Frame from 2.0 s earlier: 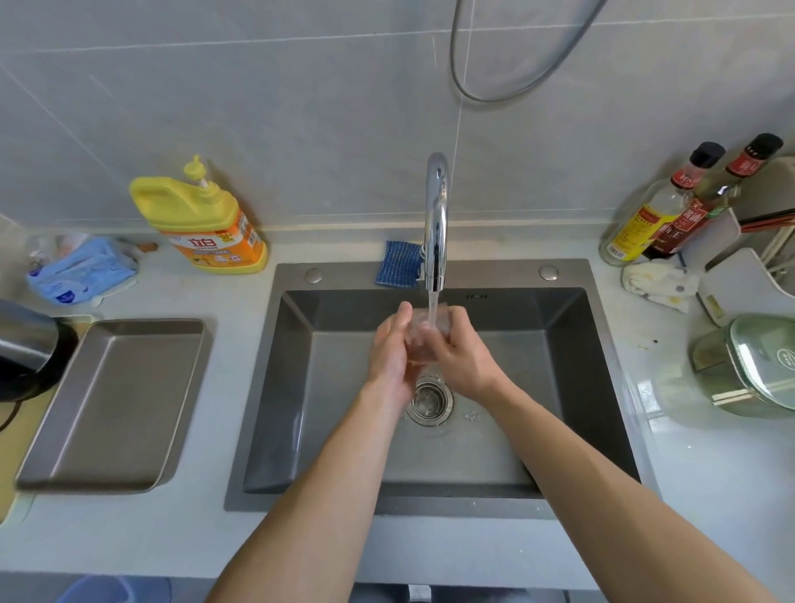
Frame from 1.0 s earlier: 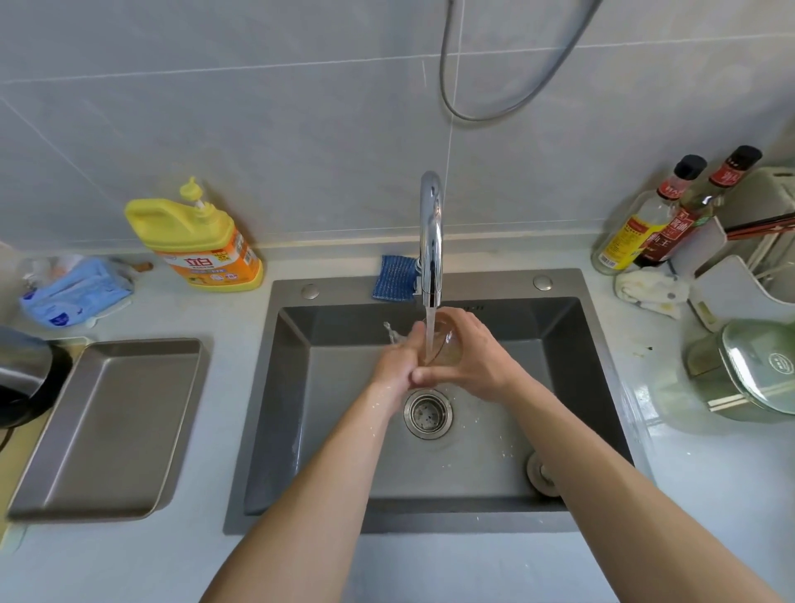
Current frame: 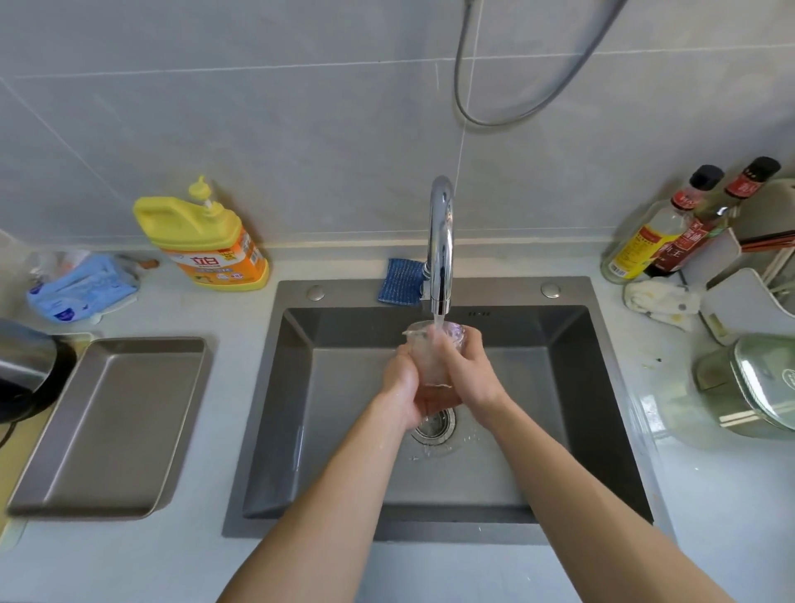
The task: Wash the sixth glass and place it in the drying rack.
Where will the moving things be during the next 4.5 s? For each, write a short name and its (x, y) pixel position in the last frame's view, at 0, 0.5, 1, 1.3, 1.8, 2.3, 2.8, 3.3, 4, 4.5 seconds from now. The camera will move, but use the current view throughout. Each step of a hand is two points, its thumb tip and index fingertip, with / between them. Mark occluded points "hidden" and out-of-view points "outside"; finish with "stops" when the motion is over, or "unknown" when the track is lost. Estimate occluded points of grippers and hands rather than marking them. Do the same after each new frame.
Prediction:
amber patterned drinking glass: (434, 353) (426, 355) (440, 352) (428, 346) (432, 358) (451, 358) (434, 345) (416, 353) (456, 343) (434, 368)
left hand: (416, 341)/(450, 359) (408, 341)/(440, 358) (422, 319)/(451, 352) (405, 319)/(431, 345) (413, 335)/(439, 357) (453, 356)/(468, 349) (409, 320)/(453, 338) (397, 325)/(433, 352) (417, 306)/(461, 330) (467, 377)/(440, 348)
right hand: (438, 326)/(447, 331) (429, 344)/(438, 341) (446, 320)/(456, 335) (408, 371)/(411, 374) (422, 406)/(425, 367) (436, 396)/(450, 322) (404, 353)/(438, 317) (420, 343)/(430, 343) (437, 336)/(480, 299) (459, 321)/(433, 326)

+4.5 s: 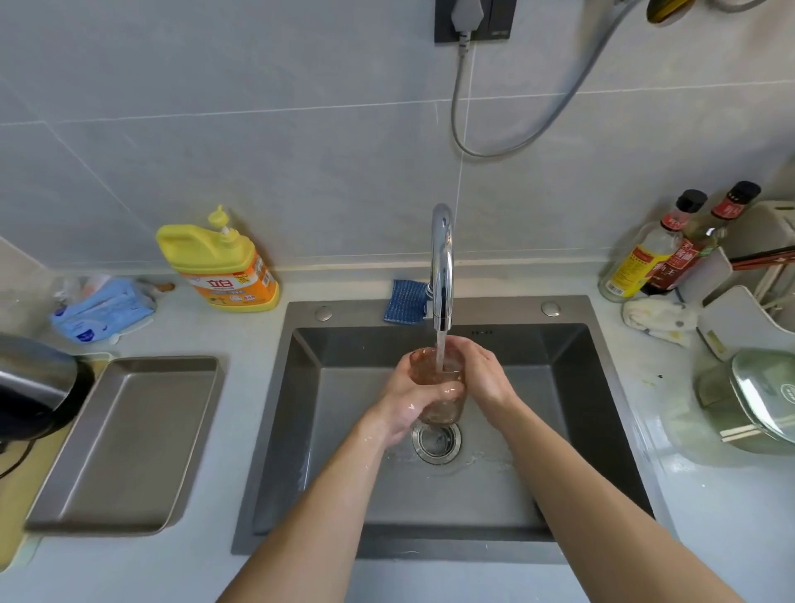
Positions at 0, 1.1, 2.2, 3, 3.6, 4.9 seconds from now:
amber patterned drinking glass: (439, 384) (440, 416) (502, 477) outside hidden hidden
left hand: (470, 391)/(445, 365) (445, 374)/(460, 414) (502, 519)/(507, 445) outside unknown
right hand: (462, 338)/(437, 343) (445, 371)/(442, 390) (511, 518)/(525, 469) outside unknown

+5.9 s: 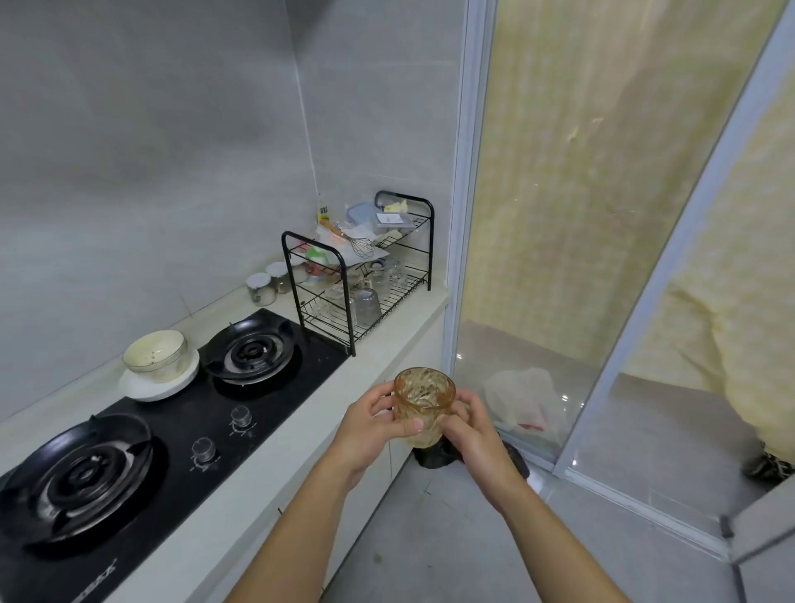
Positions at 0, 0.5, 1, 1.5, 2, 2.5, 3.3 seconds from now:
amber patterned drinking glass: (424, 405) (417, 338) (440, 283) (422, 274) (407, 283) (397, 280) (393, 279)
left hand: (425, 429)/(407, 386) (416, 357)/(405, 325) (436, 302)/(426, 280) (424, 284)/(409, 276) (401, 284)/(403, 285) (410, 276)/(394, 280) (400, 272)/(393, 283)
right hand: (436, 420)/(442, 399) (427, 348)/(429, 334) (453, 285)/(447, 278) (435, 272)/(423, 268) (406, 269)/(411, 276) (400, 275)/(398, 279) (393, 273)/(388, 275)

